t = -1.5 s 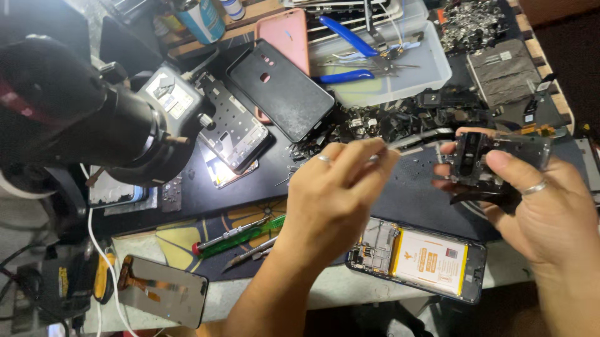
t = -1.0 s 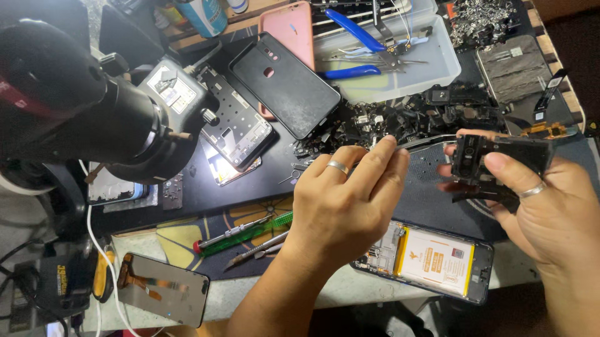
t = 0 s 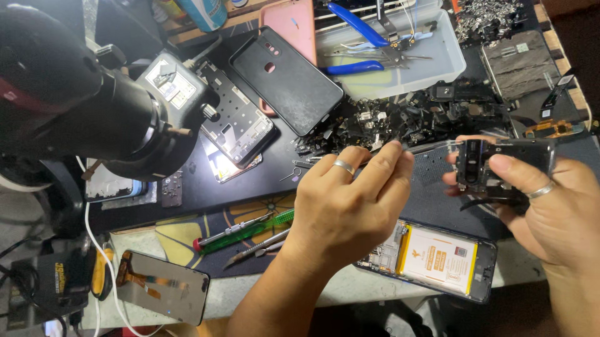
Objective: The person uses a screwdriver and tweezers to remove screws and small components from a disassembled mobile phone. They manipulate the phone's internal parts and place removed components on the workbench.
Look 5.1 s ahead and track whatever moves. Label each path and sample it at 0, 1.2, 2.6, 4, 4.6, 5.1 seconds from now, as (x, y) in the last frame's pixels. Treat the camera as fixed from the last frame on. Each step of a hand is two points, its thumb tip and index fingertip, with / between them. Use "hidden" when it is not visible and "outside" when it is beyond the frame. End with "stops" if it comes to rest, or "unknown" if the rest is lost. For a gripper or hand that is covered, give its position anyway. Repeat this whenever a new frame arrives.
black phone motherboard cover: (502, 168) (509, 167) (510, 165) (508, 153) (504, 157) (502, 157)
left hand: (399, 176)/(402, 158) (400, 170)/(401, 160) (404, 167)/(415, 151) (398, 164)/(405, 142) (401, 167)/(402, 156) (400, 167)/(401, 153)
right hand: (498, 159)/(472, 147) (502, 157)/(476, 143) (496, 158)/(480, 143) (504, 147)/(481, 127) (498, 148)/(475, 131) (492, 151)/(474, 131)

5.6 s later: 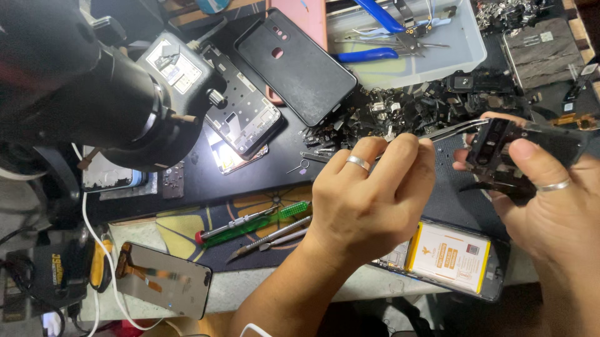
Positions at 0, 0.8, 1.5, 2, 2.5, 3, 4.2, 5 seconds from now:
black phone motherboard cover: (521, 154) (531, 170) (520, 174) (514, 173) (497, 155) (480, 167) (453, 159) (455, 159)
curved metal tweezers: (442, 133) (447, 147) (443, 153) (436, 149) (412, 132) (407, 143) (371, 121) (389, 133)
left hand: (423, 157)/(422, 145) (421, 172)/(426, 163) (402, 173)/(421, 157) (398, 178)/(424, 149) (418, 156)/(408, 127) (433, 153)/(423, 145) (402, 142)/(399, 146) (418, 144)/(413, 140)
right hand: (519, 149)/(492, 126) (524, 161)/(498, 148) (516, 164)/(489, 152) (498, 162)/(487, 145) (490, 147)/(473, 130) (471, 161)/(446, 142) (546, 28)/outside (482, 169)/(444, 133)

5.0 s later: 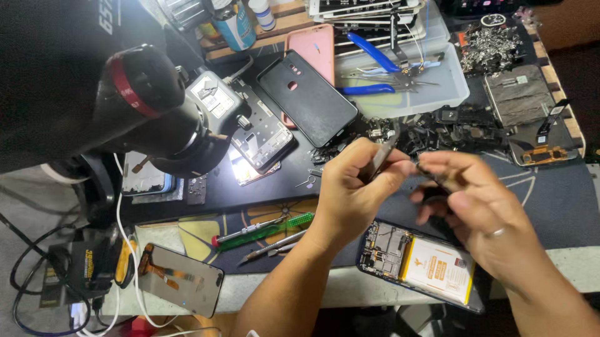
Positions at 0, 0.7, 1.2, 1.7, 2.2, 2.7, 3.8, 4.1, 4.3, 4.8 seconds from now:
black phone motherboard cover: (435, 183) (422, 180) (431, 177) (444, 179) (432, 186) (445, 179) (454, 190) (465, 184) (470, 181) (472, 179)
curved metal tweezers: (380, 159) (387, 155) (405, 171) (410, 173) (398, 164) (411, 175) (415, 164) (420, 169) stops
left hand: (404, 170)/(400, 166) (407, 176)/(403, 170) (420, 179)/(409, 175) (421, 183)/(414, 177) (420, 183)/(414, 174) (423, 183)/(412, 177) (416, 187)/(419, 165) (406, 190)/(411, 143) (411, 187)/(408, 173) (396, 186)/(404, 174)
right hand: (456, 192)/(427, 160) (417, 188)/(429, 156) (427, 174)/(439, 163) (426, 176)/(442, 169) (426, 176)/(437, 168) (429, 176)/(442, 169) (452, 170)/(449, 150) (463, 160)/(464, 132) (464, 159)/(476, 128) (462, 160)/(477, 128)

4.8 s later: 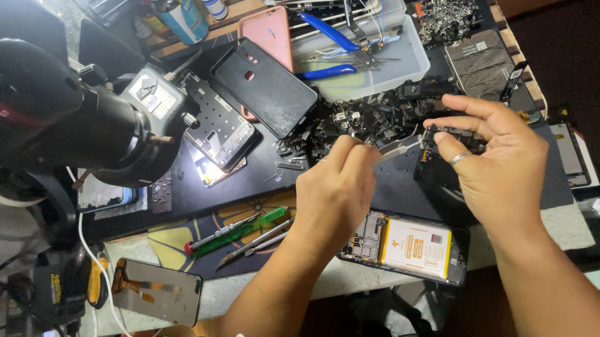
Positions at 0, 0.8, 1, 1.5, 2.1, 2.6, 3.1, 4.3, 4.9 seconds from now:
black phone motherboard cover: (446, 155) (437, 156) (439, 158) (444, 158) (440, 157) (432, 161) (437, 162) (446, 155) (452, 161)
curved metal tweezers: (394, 151) (390, 147) (393, 147) (393, 145) (395, 144) (393, 144) (396, 146) (397, 146) (377, 134)
left hand: (369, 170)/(374, 157) (375, 171)/(376, 162) (376, 167)/(381, 153) (375, 165)/(381, 146) (377, 162)/(380, 146) (378, 160)/(377, 148) (374, 168)/(378, 147) (376, 154)/(376, 157) (377, 147)/(369, 138)
right hand: (435, 136)/(447, 101) (430, 145)/(443, 109) (429, 139)/(440, 100) (433, 138)/(444, 99) (430, 138)/(440, 100) (421, 142)/(435, 106) (426, 139)/(442, 104) (441, 126)/(450, 104) (443, 132)/(445, 115)

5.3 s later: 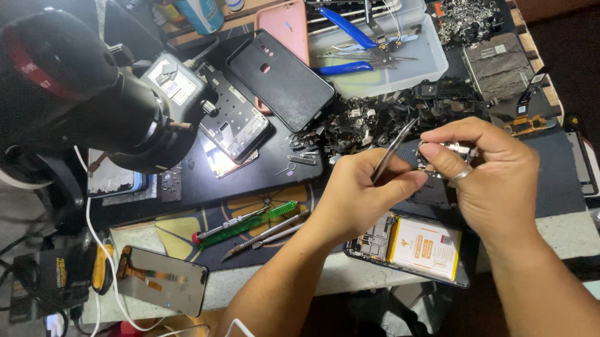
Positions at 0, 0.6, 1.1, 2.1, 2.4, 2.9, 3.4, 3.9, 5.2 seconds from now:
black phone motherboard cover: (441, 172) (429, 172) (430, 169) (429, 170) (449, 158) (455, 158) (451, 158) (449, 160) (447, 167)
curved metal tweezers: (389, 154) (399, 162) (398, 162) (388, 153) (408, 135) (413, 147) (421, 140) (424, 139) (425, 151)
left hand: (422, 179)/(412, 186) (413, 183)/(398, 181) (413, 177)/(393, 178) (415, 172)/(403, 178) (396, 162)/(408, 123) (394, 165)/(395, 149) (394, 161)/(404, 146) (397, 163)/(405, 143) (405, 170)/(402, 163)
right hand: (423, 150)/(430, 139) (435, 156)/(439, 140) (437, 154)/(436, 135) (435, 156)/(433, 140) (452, 136)/(460, 119) (454, 130)/(466, 119) (455, 132)/(467, 124) (451, 138)/(465, 128) (455, 139)/(465, 127)

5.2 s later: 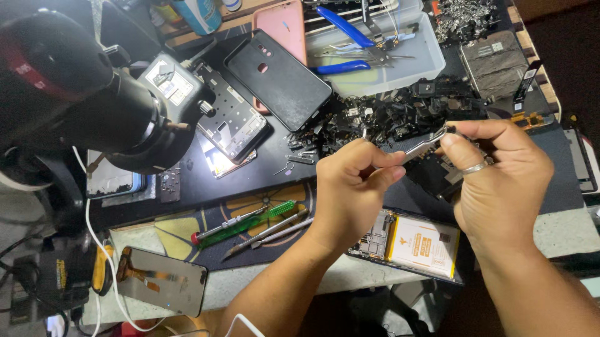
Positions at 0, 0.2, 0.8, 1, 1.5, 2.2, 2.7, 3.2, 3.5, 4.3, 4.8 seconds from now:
black phone motherboard cover: (441, 165) (441, 163) (455, 166) (443, 170) (424, 186) (424, 168) (387, 130) (383, 126) (391, 132) (424, 171) (421, 165)
curved metal tweezers: (418, 149) (416, 152) (405, 149) (365, 134) (374, 147) (376, 157) (409, 194) (406, 198) (407, 209) (353, 146) (351, 145)
left hand: (399, 168)/(396, 162) (402, 168)/(400, 164) (389, 161)/(379, 167) (387, 150)/(382, 148) (405, 174)/(405, 168) (402, 166)/(391, 161) (393, 168)/(393, 146) (390, 169)/(393, 149) (394, 167)/(393, 157) (401, 160)/(399, 154) (392, 150)/(392, 143)
right hand: (448, 136)/(458, 125) (446, 133)/(453, 127) (454, 138)/(461, 123) (442, 151)/(444, 137) (418, 162)/(417, 154) (412, 154)/(427, 150) (417, 153)/(410, 152) (417, 156)/(406, 154) (419, 160)/(401, 152) (404, 156)/(407, 136) (410, 157)/(410, 137)

